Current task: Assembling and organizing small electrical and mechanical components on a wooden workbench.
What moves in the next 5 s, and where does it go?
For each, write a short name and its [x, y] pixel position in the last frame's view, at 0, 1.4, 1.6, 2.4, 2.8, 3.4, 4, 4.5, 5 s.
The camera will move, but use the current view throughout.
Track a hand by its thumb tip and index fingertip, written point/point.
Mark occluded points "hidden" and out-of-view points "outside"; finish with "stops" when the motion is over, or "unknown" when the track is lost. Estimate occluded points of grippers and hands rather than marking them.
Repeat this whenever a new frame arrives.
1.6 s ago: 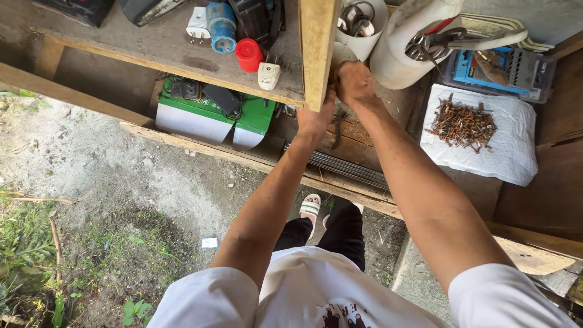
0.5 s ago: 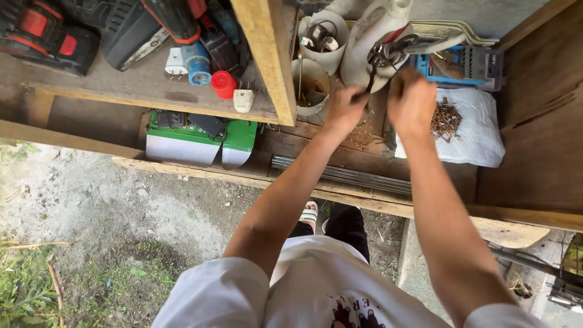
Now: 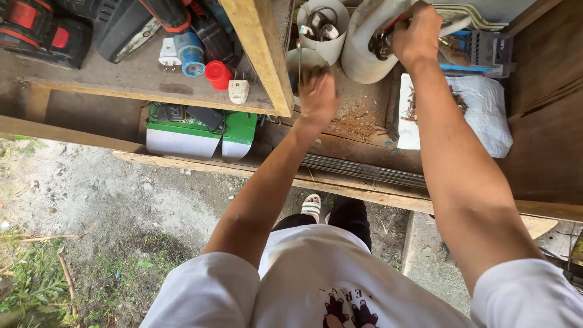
stained white plastic tub: [305, 67] [367, 111] [370, 107] [355, 107] [319, 57] [313, 60] [311, 64] stops
translucent white plastic cup: [322, 29] [322, 36] [323, 37] [314, 115] [313, 129] [324, 124] [343, 109] [352, 108] [353, 107]
white glue gun with wrapped cord: [321, 26] [320, 33] [322, 36] [310, 118] [310, 131] [322, 126] [345, 107] [352, 107] [353, 107]
left hand: [332, 92]/[330, 70] [322, 74]/[311, 35] [323, 67]/[314, 48] [311, 143]/[296, 131] [305, 156]/[291, 136] [316, 150]/[306, 121] [315, 158]/[300, 127] [370, 192]/[377, 177] [292, 149]/[299, 143]
right hand: [408, 20]/[405, 18] [368, 139]/[372, 128] [368, 138]/[372, 128] [361, 135]/[368, 126] [332, 79]/[333, 81] [332, 85]/[331, 71] [347, 134]/[355, 132] [356, 133]/[365, 129] [361, 167]/[364, 163]

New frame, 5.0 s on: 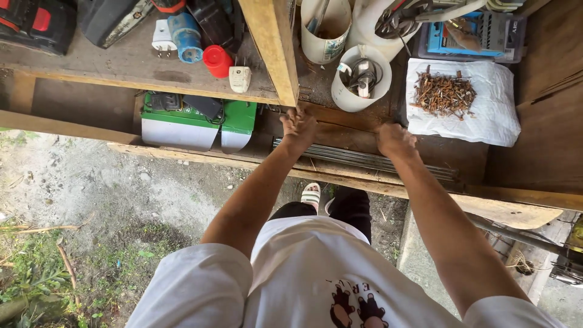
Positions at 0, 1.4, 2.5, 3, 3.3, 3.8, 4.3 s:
translucent white plastic cup: [361, 78] [358, 90] [368, 88] [363, 83] [350, 107] [341, 114] [342, 114]
white glue gun with wrapped cord: [361, 78] [357, 93] [365, 86] [362, 82] [369, 85] hidden hidden
left hand: [296, 125]/[303, 119] [333, 105]/[334, 92] [352, 96]/[345, 88] [351, 94]/[343, 90] [354, 100]/[329, 69] [344, 115]/[316, 87] [339, 100]/[325, 79]
right hand: [368, 140]/[371, 137] [371, 122]/[373, 106] [368, 119]/[373, 115] [366, 117]/[371, 113] [358, 121]/[360, 119] [368, 106]/[357, 117] [367, 115]/[353, 126]

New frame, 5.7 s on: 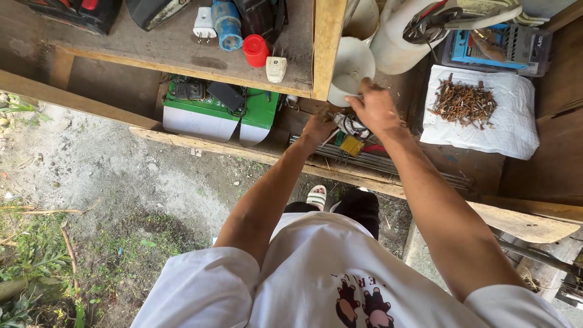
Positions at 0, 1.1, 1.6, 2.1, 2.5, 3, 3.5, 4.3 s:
white glue gun with wrapped cord: [350, 125] [362, 118] [362, 125] [379, 94] [383, 88] [407, 77] [472, 81] [461, 134]
orange and white toothbrush: hidden [331, 138] hidden hidden hidden hidden [363, 123] [402, 186]
left hand: [334, 124]/[329, 108] [348, 118]/[346, 109] [347, 113]/[349, 110] [384, 106]/[376, 98] [385, 94]/[392, 94] [388, 107]/[397, 91] [373, 123]/[376, 95] [502, 65]/[528, 48]
right hand: [347, 98]/[361, 91] [397, 120]/[386, 105] [385, 140]/[385, 114] [390, 122]/[393, 106] [379, 139]/[415, 67] [405, 109]/[420, 81] [457, 114]/[482, 80] [507, 178]/[488, 112]

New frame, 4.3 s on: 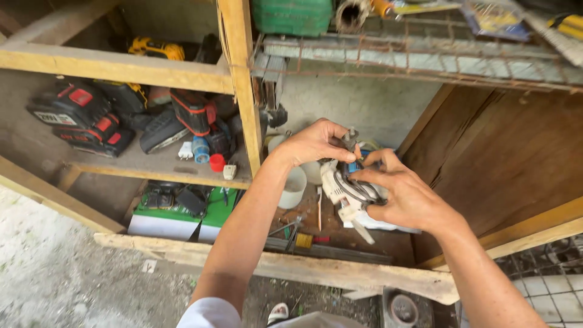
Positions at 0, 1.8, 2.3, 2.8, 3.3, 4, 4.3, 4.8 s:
white glue gun with wrapped cord: [347, 191] outside hidden hidden hidden hidden hidden hidden
orange and white toothbrush: [320, 208] [320, 208] [320, 208] [320, 208] [320, 208] [343, 166] [356, 135] [334, 126]
left hand: [352, 159]/[359, 152] [334, 24]/outside [346, 56]/[350, 33] [350, 156]/[354, 140] [311, 209]/[317, 202] [319, 220]/[320, 219] [322, 222]/[320, 222] [325, 208]/[323, 204]
right hand: [374, 210]/[353, 178] outside unknown

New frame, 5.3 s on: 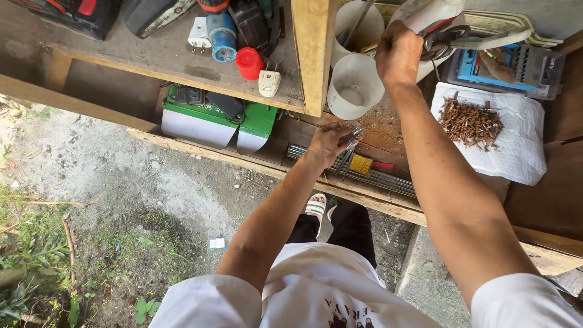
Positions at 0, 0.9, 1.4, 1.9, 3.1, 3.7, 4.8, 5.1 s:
orange and white toothbrush: [370, 48] [373, 82] [379, 86] stops
yellow-bristled paintbrush: [361, 164] [361, 164] [361, 164] [359, 163] [393, 141] [392, 103] [382, 65] [370, 51]
small shiny packet: [353, 136] [344, 133] [363, 108] [369, 105] [369, 141] [370, 92] hidden hidden
left hand: [350, 126]/[351, 126] [338, 117]/[349, 118] [361, 110]/[366, 101] [369, 100]/[380, 91] [373, 122]/[379, 125] [372, 94]/[382, 90] [364, 97]/[358, 67] [363, 109]/[368, 98]
right hand: [388, 37]/[385, 36] [401, 71]/[394, 63] [369, 110]/[371, 103] [362, 170]/[369, 163] [397, 141]/[394, 140] [395, 104]/[390, 97] [395, 70]/[396, 71] [395, 63]/[391, 62]

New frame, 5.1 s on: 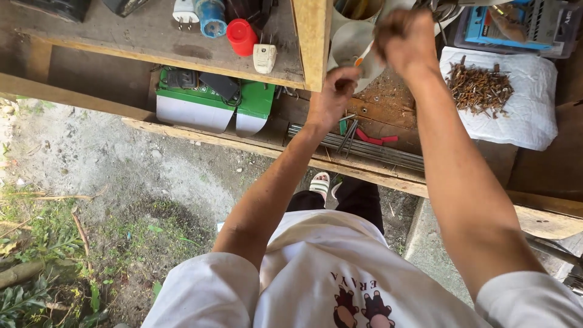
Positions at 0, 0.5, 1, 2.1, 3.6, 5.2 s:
bunch of long steel bolts: [348, 136] [348, 136] [372, 133] [403, 116] [513, 89] [507, 98]
left hand: [354, 84]/[358, 71] [331, 130]/[331, 125] [344, 137]/[344, 132] [387, 122]/[390, 122] [332, 116]/[341, 110] [338, 123]/[341, 118]
right hand: [385, 29]/[380, 29] [355, 144]/[361, 139] [373, 134]/[374, 133] [397, 133]/[397, 130] [504, 108]/[516, 102] [424, 100]/[421, 96]

